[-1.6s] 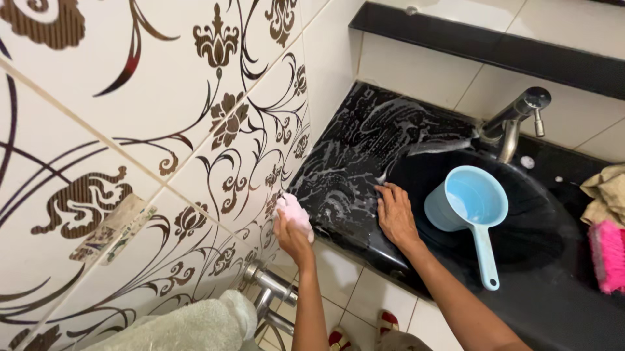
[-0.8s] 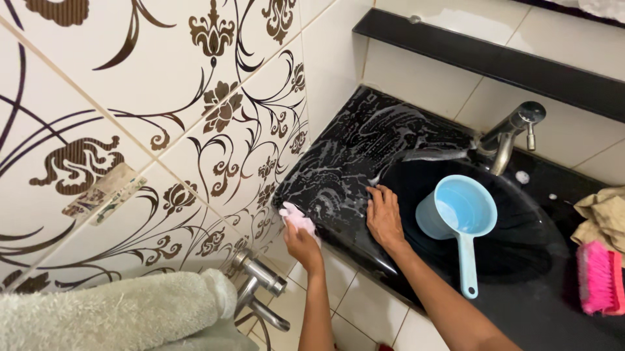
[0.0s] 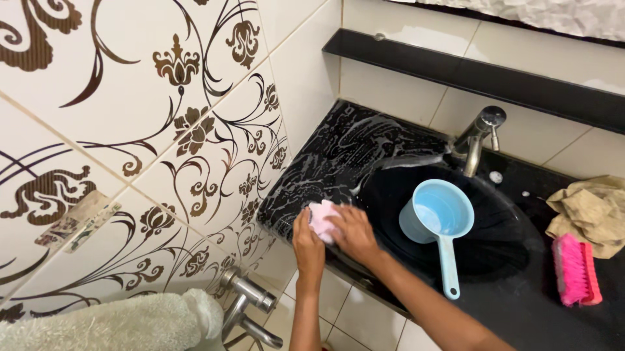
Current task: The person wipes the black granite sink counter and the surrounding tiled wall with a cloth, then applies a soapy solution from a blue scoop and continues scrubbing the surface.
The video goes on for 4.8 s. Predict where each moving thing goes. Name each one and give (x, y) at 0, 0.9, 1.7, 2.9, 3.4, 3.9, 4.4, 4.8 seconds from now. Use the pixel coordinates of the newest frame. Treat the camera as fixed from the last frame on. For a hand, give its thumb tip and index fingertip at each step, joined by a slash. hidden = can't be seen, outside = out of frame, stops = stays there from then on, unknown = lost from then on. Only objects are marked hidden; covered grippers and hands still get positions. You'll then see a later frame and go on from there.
pale pink cloth: (323, 219) (370, 155) (365, 161) (352, 156) (334, 159) (322, 187) (325, 201) (338, 218)
left hand: (310, 227)/(306, 208) (303, 226)/(303, 209) (310, 222)/(310, 206) (304, 221)/(303, 204) (299, 221)/(299, 206) (324, 204)/(319, 184) (343, 211)/(332, 193) (352, 226)/(348, 209)
right hand: (331, 232)/(328, 217) (375, 169)/(365, 162) (365, 171)/(363, 161) (354, 167)/(351, 157) (336, 172)/(331, 161) (353, 212)/(354, 195) (366, 224)/(367, 209) (365, 225)/(366, 211)

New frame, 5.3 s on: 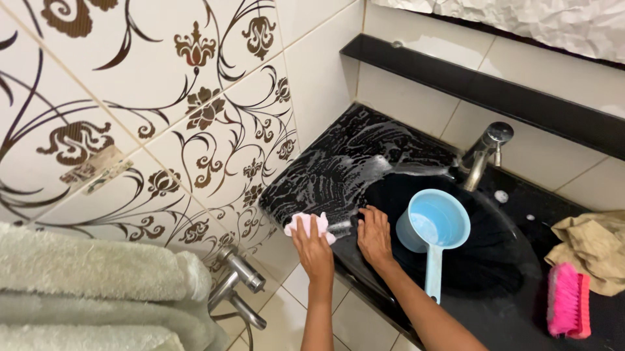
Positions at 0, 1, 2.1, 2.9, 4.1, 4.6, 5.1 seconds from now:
pale pink cloth: (309, 227) (280, 219) (342, 226) (337, 232) (299, 224) (275, 208) (315, 250)
left hand: (323, 234)/(312, 216) (281, 219)/(268, 215) (352, 239)/(349, 217) (346, 243)/(345, 223) (308, 237)/(303, 215) (280, 215)/(267, 197) (322, 259)/(306, 240)
right hand: (360, 222)/(362, 210) (360, 220)/(359, 207) (371, 232)/(366, 216) stops

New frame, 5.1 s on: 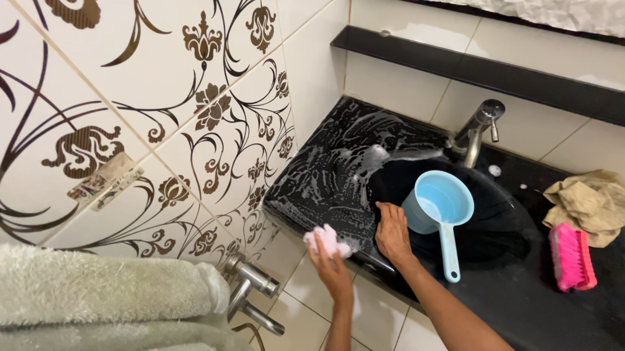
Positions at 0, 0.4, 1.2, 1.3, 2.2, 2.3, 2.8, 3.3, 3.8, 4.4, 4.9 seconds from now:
pale pink cloth: (326, 243) (353, 226) (345, 247) (340, 255) (337, 255) (336, 254) (337, 242) (356, 246) (369, 247) (388, 238) (376, 252)
left hand: (334, 251)/(316, 234) (363, 237)/(359, 214) (354, 255)/(332, 244) (347, 261)/(329, 252) (344, 257)/(329, 253) (343, 256)/(327, 252) (344, 249)/(323, 241) (367, 254)/(345, 241) (379, 258)/(359, 242) (397, 250)/(392, 227) (387, 263)/(377, 241)
right hand: (384, 220)/(378, 203) (391, 225)/(384, 203) (387, 223)/(379, 206) (387, 222)/(378, 206) (388, 223)/(378, 207) (387, 223)/(378, 207) (388, 224)/(381, 208) (390, 228)/(386, 211) (431, 230)/(429, 207) (463, 218)/(451, 211) (427, 249)/(416, 236)

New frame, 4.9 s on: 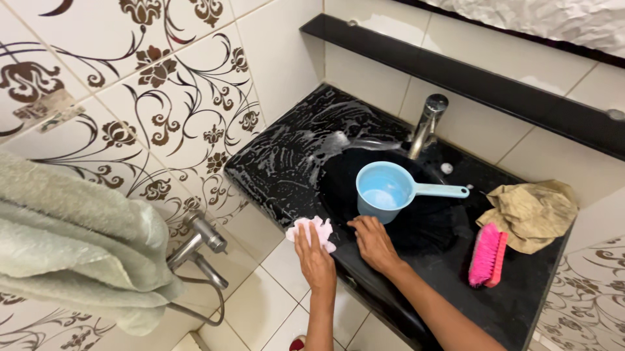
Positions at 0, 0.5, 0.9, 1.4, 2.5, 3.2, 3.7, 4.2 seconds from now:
pale pink cloth: (311, 233) (309, 235) (303, 238) (323, 227) (334, 178) (340, 168) (344, 208) (337, 188)
left hand: (320, 245)/(312, 222) (318, 245)/(302, 226) (308, 247)/(288, 235) (332, 238)/(325, 214) (316, 210)/(313, 188) (312, 209)/(312, 177) stops
right hand: (359, 237)/(350, 223) (360, 234)/(355, 226) (362, 234)/(356, 227) (359, 236)/(353, 225) (334, 189)/(335, 180) (336, 179)/(343, 171) (347, 216)/(349, 216) (338, 199)/(339, 190)

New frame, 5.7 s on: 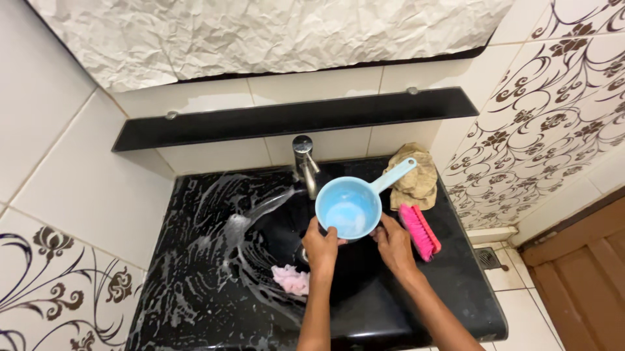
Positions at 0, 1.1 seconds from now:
light blue plastic scoop: (351, 207) (358, 159)
left hand: (332, 227)/(325, 215) (341, 214)/(333, 203)
right hand: (380, 228)/(374, 211) (373, 199)/(378, 183)

